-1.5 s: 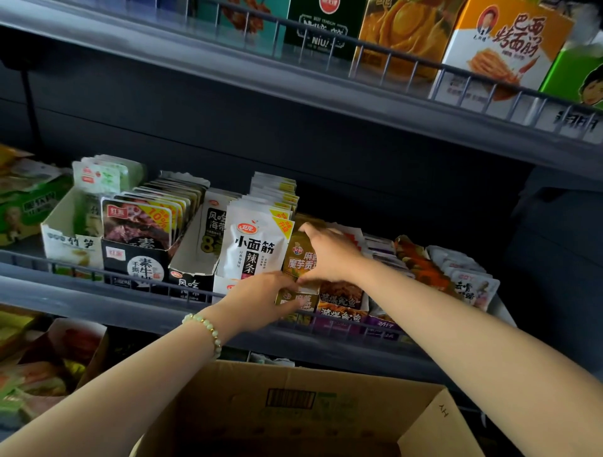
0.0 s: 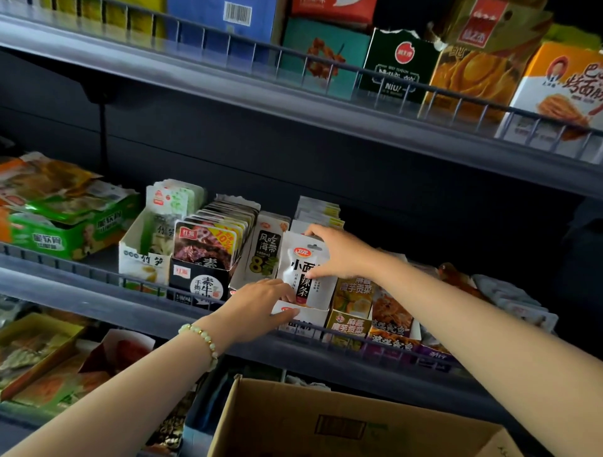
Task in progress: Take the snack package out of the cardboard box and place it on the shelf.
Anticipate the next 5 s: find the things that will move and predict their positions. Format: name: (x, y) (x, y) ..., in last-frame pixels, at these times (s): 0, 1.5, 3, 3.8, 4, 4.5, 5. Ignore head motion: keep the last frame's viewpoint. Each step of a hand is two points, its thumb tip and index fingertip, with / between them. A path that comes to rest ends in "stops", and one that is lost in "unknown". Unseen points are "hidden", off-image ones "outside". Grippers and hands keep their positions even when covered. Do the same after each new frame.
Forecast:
left hand: (300, 308)/(298, 295) (317, 289)/(301, 238) (208, 275)/(203, 264) (210, 272)/(210, 250) (241, 282)/(246, 266) (251, 289)/(249, 286) (250, 289)/(250, 286)
right hand: (303, 277)/(303, 238) (305, 241)/(315, 221) (208, 246)/(229, 208) (208, 229)/(223, 199) (250, 213)/(260, 197) (267, 237)/(271, 218) (267, 235)/(273, 220)

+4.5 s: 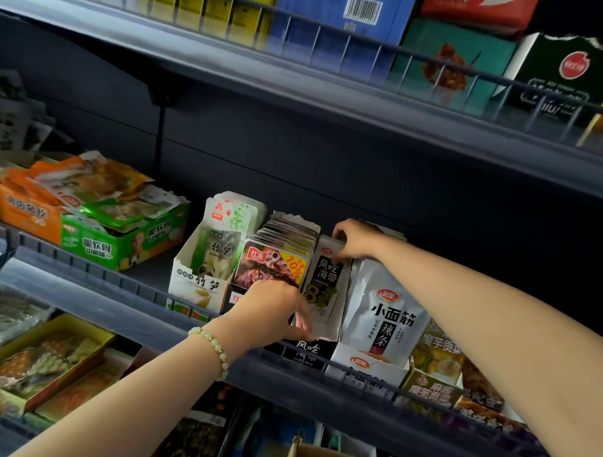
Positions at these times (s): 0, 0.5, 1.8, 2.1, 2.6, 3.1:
box of seaweed snack packets: (323, 294) (322, 297) (313, 309) stops
left hand: (316, 331)/(312, 326) (316, 330)/(313, 325) (217, 279)/(211, 276) (217, 280)/(207, 284) (214, 283)/(214, 270) (216, 287)/(212, 271)
right hand: (327, 264)/(332, 244) (327, 263)/(333, 245) (220, 245)/(233, 202) (227, 242)/(233, 210) (201, 222)/(196, 217) (212, 235)/(204, 227)

